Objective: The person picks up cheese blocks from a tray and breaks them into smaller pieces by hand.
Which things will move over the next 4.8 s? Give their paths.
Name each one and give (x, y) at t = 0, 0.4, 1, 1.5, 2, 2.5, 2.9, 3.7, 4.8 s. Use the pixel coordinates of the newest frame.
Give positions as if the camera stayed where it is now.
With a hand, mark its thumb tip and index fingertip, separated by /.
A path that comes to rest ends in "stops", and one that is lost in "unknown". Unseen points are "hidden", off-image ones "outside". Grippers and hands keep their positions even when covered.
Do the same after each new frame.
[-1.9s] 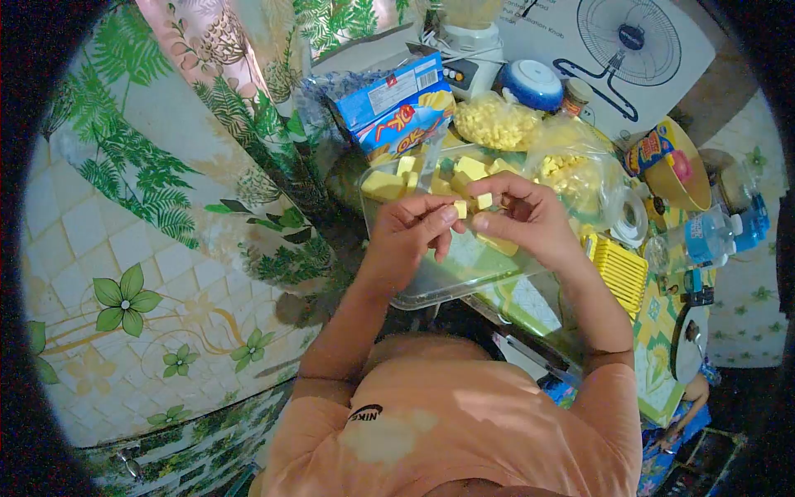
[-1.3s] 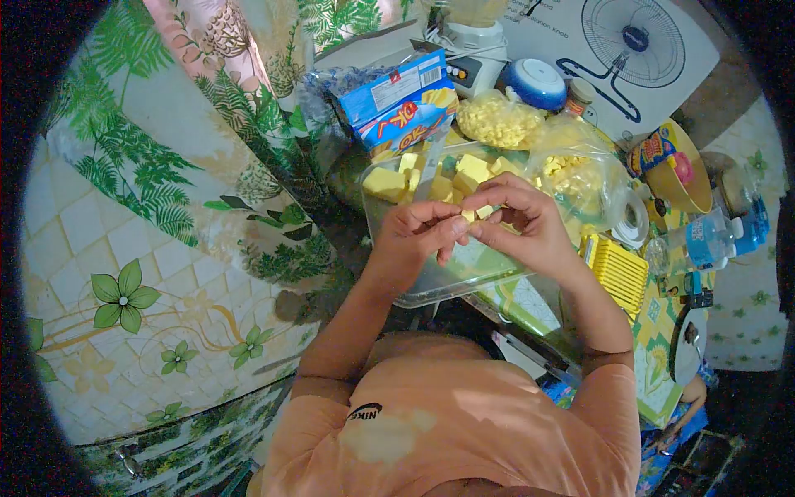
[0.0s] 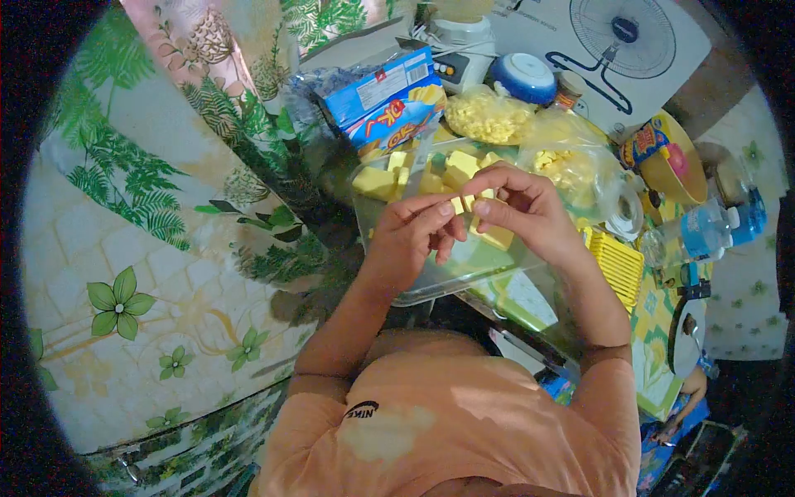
small yellow cheese pieces: (463, 204) (458, 206) (449, 210) (459, 217) (457, 216) (461, 216) (456, 212) (448, 206) (445, 209)
left hand: (446, 205)/(464, 207) (451, 209)/(466, 209) (439, 209)/(449, 214) (459, 228)/(449, 207) (451, 222)/(443, 204) (458, 229)/(448, 204) (459, 227)/(445, 204) (441, 219)/(438, 209) (440, 225)/(438, 207)
right hand: (479, 207)/(468, 191) (542, 180)/(536, 161) (524, 191)/(508, 168) (473, 236)/(460, 202) (478, 228)/(460, 207) (471, 229)/(465, 215) (471, 217)/(454, 207) (468, 207)/(450, 193) (460, 217)/(443, 200)

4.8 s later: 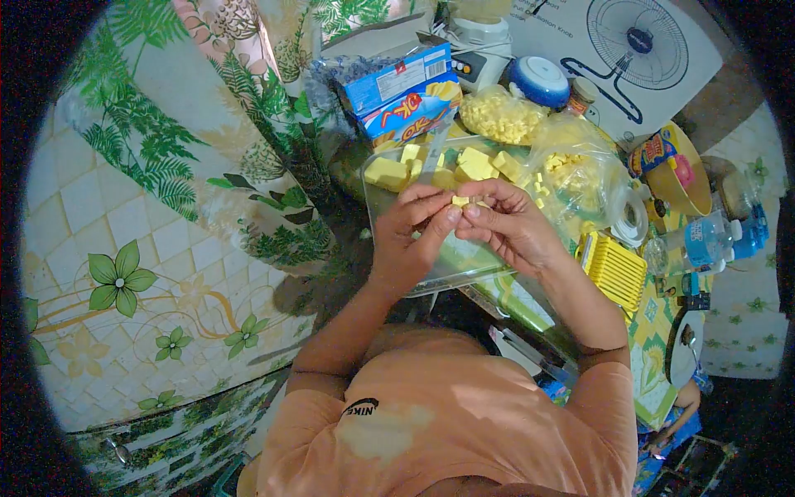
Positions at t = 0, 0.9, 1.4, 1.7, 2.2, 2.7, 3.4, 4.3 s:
small yellow cheese pieces: (460, 200) (457, 198) (457, 202) (457, 205) (453, 202) (421, 199) (449, 210) (429, 198)
left hand: (454, 215)/(453, 198) (453, 214)/(453, 198) (447, 210)/(453, 199) (444, 209)/(452, 202) (442, 206)/(451, 207) (418, 207)/(426, 203) (449, 224)/(447, 212) (424, 206)/(432, 207)
right hand: (474, 208)/(458, 191) (467, 208)/(462, 192) (468, 212)/(460, 194) (470, 212)/(462, 196) (465, 212)/(461, 194) (462, 236)/(453, 218) (461, 219)/(460, 198) (470, 207)/(455, 178)

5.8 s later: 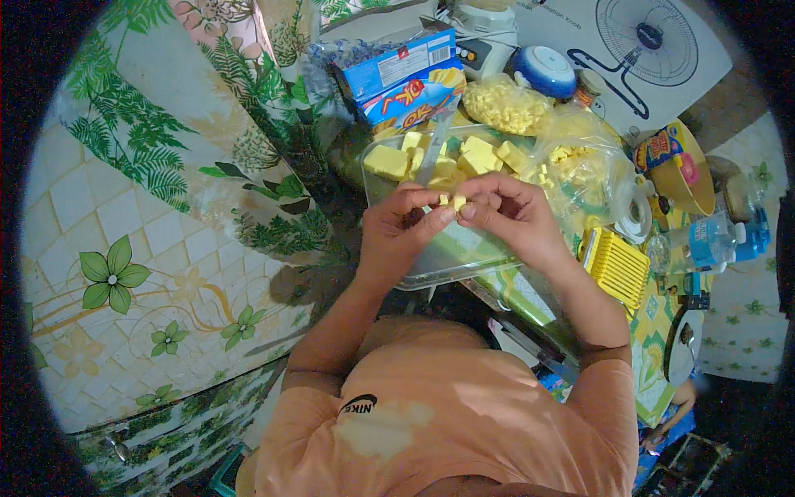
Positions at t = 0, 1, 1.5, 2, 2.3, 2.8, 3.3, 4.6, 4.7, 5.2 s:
small yellow cheese pieces: (452, 201) (457, 206) (454, 208) (451, 212) (437, 214) (490, 203) (567, 168) (558, 176) (558, 179) (559, 194)
left hand: (448, 218)/(444, 203) (443, 212)/(452, 205) (451, 224)/(455, 211) (457, 231)/(459, 212) (441, 229)/(446, 222) (493, 219)/(491, 210) (557, 196)/(546, 179) (560, 182)/(551, 194) (557, 185)/(548, 198) (551, 187)/(553, 200)
right hand: (468, 212)/(458, 191) (474, 216)/(461, 196) (466, 213)/(461, 188) (464, 214)/(461, 189) (484, 200)/(465, 179) (564, 174)/(556, 156) (586, 175)/(571, 157) (565, 193)/(563, 165) (564, 196)/(562, 168) (552, 213)/(551, 175)

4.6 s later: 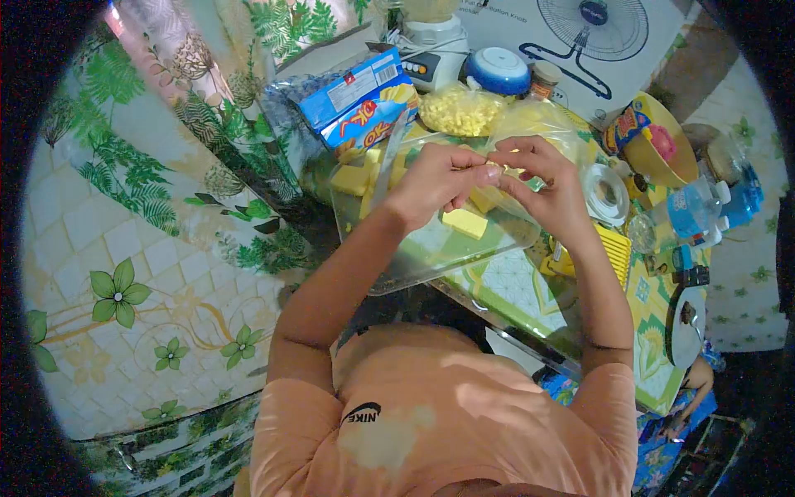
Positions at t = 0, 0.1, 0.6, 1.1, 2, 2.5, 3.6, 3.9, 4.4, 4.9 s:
small yellow cheese pieces: (493, 165) (493, 168) (492, 182) (487, 178) (491, 187) (488, 204) hidden hidden hidden hidden
rectangular yellow cheese block: (465, 224) (465, 224) (465, 224) (465, 224) (465, 224) (465, 224) (465, 224) (465, 224) (465, 224) (451, 213)
left hand: (495, 171)/(492, 184) (492, 174)/(489, 189) (483, 176)/(490, 189) (477, 172)/(487, 181) (485, 190)/(490, 202) (487, 214)/(481, 219) (369, 226)/(365, 200) (371, 227)/(368, 200) (387, 220)/(388, 195) (401, 237)/(403, 211)
right hand: (501, 180)/(495, 154) (499, 182)/(493, 156) (488, 201)/(480, 164) (486, 200)/(478, 160) (494, 206)/(483, 169) (496, 215)/(485, 193) (426, 236)/(414, 224) (413, 231)/(405, 218) (513, 185)/(506, 169) (457, 228)/(459, 207)

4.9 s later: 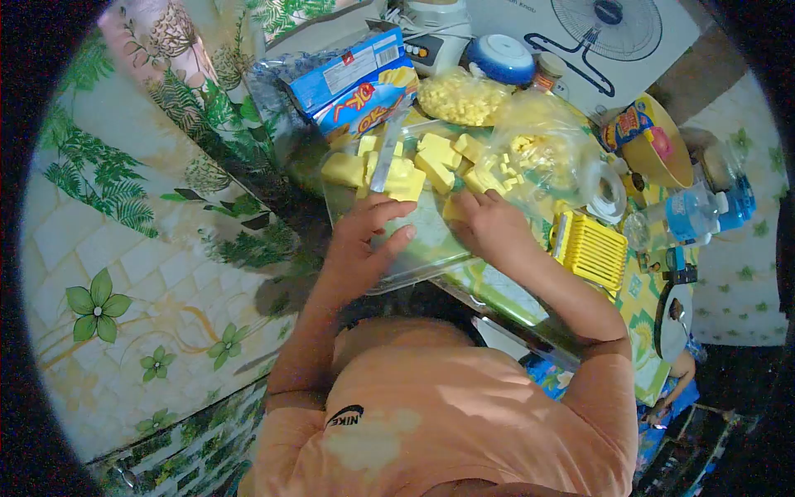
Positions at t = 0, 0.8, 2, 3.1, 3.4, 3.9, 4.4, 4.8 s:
rectangular yellow cheese block: (456, 209) (442, 210) (441, 213) (441, 216) (441, 218) (442, 224) stops
left hand: (407, 237)/(410, 208) (443, 233)/(434, 198) (439, 245)/(435, 200) (439, 248)/(436, 204) (437, 244)/(434, 201) (435, 236)/(435, 208) (430, 230)/(429, 199) (425, 230)/(428, 197)
right hand: (460, 224)/(463, 202) (454, 219)/(447, 186) (449, 242)/(442, 186) (450, 246)/(441, 187) (450, 249)/(440, 189) (449, 231)/(440, 194) stops

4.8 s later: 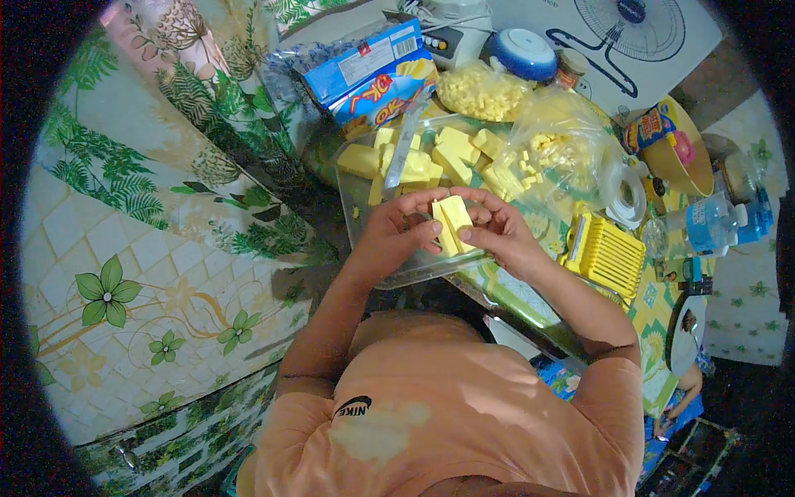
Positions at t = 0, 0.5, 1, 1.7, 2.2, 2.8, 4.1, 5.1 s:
rectangular yellow cheese block: (453, 225) (418, 210) (463, 224) (475, 239) (485, 228) (477, 232) (475, 228) (470, 229)
left hand: (439, 227)/(443, 193) (413, 217)/(411, 177) (445, 238)/(437, 194) (447, 255)/(450, 243) (429, 229)/(446, 215) (454, 241)/(459, 224) (443, 227)/(456, 220) (452, 233)/(454, 226)
right hand: (463, 232)/(455, 193) (469, 243)/(466, 202) (471, 238)/(465, 218) (470, 253)/(462, 231) (477, 238)/(468, 218) (469, 243)/(461, 224) stops

